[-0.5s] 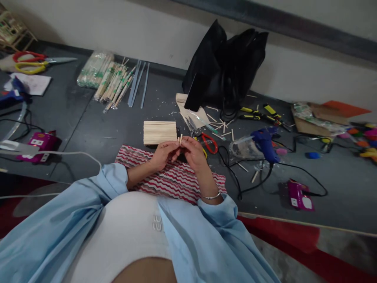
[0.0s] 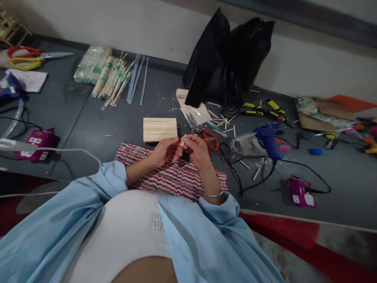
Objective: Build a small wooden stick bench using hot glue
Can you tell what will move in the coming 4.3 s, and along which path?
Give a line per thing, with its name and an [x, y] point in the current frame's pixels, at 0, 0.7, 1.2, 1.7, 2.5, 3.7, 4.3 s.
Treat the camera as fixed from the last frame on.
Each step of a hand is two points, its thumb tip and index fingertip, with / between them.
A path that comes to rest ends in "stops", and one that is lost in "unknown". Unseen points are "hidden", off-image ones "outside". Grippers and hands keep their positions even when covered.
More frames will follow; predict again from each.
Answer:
short wooden stick piece: [183, 141] [183, 140] [183, 142] [181, 142] [179, 133] [185, 145] [185, 152]
left hand: [181, 137]/[184, 148] [187, 141]/[184, 146] [185, 142]/[183, 148] [187, 142]/[183, 149] [183, 135]/[182, 140] [186, 143]/[184, 150] [187, 148]/[186, 146]
right hand: [183, 138]/[184, 142] [183, 138]/[184, 140] [183, 137]/[182, 138] [182, 138]/[182, 139] [197, 149]/[197, 144] [186, 138]/[185, 141] [195, 136]/[195, 140]

